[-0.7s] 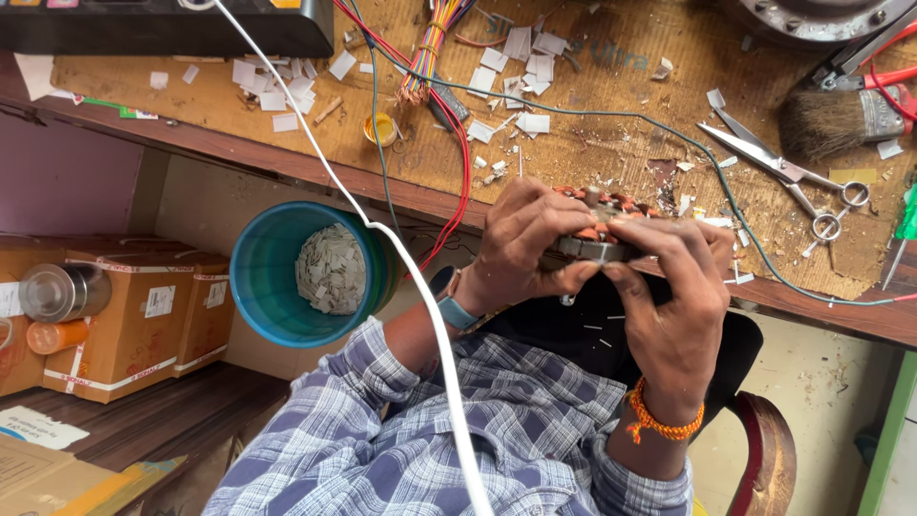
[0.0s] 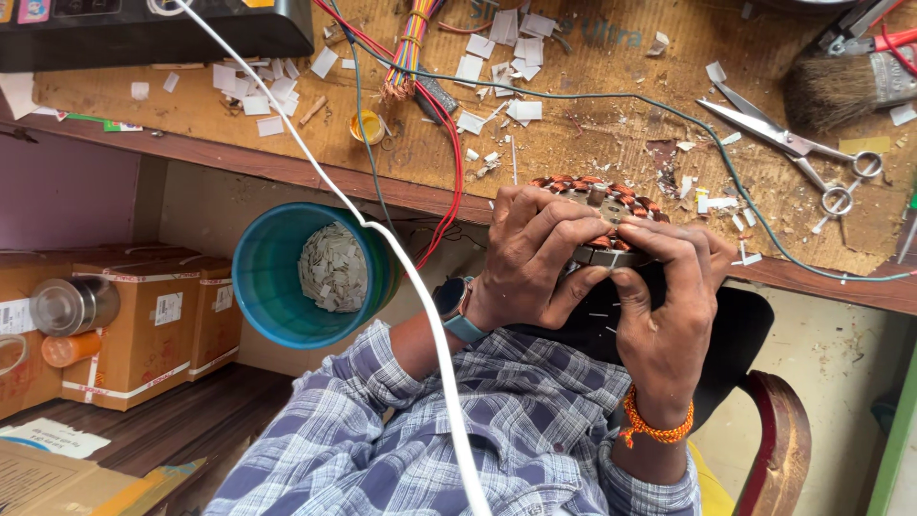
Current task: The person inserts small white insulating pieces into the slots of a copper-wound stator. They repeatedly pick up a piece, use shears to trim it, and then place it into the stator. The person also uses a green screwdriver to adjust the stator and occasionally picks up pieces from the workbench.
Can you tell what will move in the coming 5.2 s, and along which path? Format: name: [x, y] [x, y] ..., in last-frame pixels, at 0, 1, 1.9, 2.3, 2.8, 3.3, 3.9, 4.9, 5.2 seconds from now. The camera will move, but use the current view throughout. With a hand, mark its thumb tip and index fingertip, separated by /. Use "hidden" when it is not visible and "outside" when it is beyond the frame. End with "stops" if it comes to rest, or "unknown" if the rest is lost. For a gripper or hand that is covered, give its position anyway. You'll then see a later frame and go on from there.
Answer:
copper-wound stator: [600, 222] [643, 124] [632, 136] stops
steel shears: [791, 143] [791, 143] [791, 143] [791, 143] [791, 143] [791, 143] [816, 150] [659, 353] [662, 343]
small white insulating piece: hidden hidden outside [576, 251] [642, 315] [645, 300] [645, 306] [682, 292] [677, 287]
left hand: [611, 273]/[605, 221] [635, 173]/[656, 111] outside [579, 223]/[583, 142] [629, 330]/[636, 282] [639, 310]/[656, 291] [637, 303]/[637, 300] [689, 280]/[689, 276] [680, 274]/[677, 274]
right hand: [602, 261]/[627, 230] [735, 279]/[723, 269] [746, 294]/[726, 292] [590, 281]/[594, 263] [647, 305]/[656, 308] [865, 215]/[880, 214] [866, 187]/[872, 161] [631, 421]/[612, 366] [633, 416]/[617, 364]

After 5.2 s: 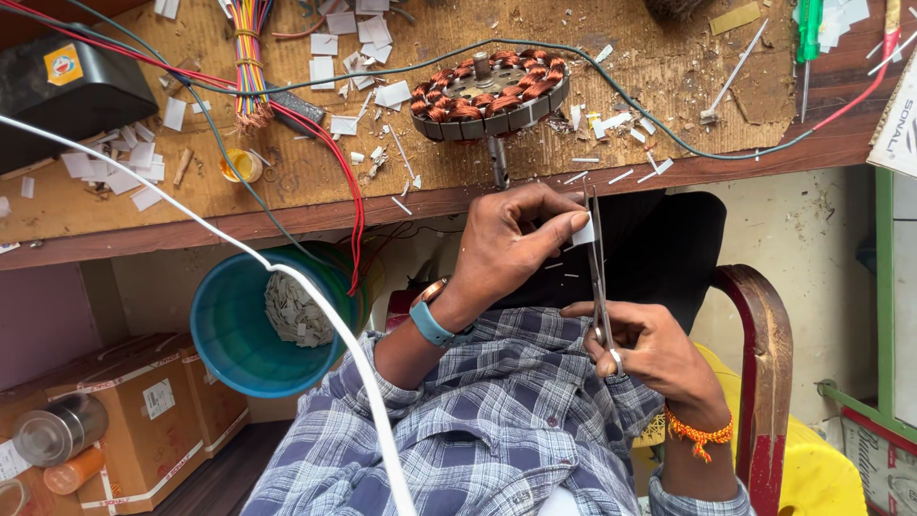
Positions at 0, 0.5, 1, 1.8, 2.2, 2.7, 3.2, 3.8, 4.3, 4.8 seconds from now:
steel shears: [599, 287] [636, 282] [668, 254] [686, 263] [562, 290] [548, 294] [543, 289] [556, 289] [533, 295] [530, 296]
small white insulating piece: [582, 231] [550, 210] [568, 264] [566, 249] [542, 224] [531, 225] [521, 226] [522, 219] [519, 223] [513, 224]
left hand: [579, 218]/[579, 216] [542, 200]/[550, 193] [559, 266]/[566, 249] [558, 257]/[564, 232] [536, 219]/[538, 210] [527, 217]/[528, 213] [515, 214]/[520, 213] [512, 225]/[517, 188] [508, 223]/[513, 215] [504, 221]/[511, 218]
right hand: [589, 371]/[570, 319] [610, 346]/[593, 322] [581, 265]/[594, 236] [572, 260]/[600, 242] [555, 360]/[532, 293] [549, 373]/[528, 313] [546, 357]/[535, 318] [539, 358]/[535, 296] [529, 368]/[524, 318] [530, 364]/[525, 329]

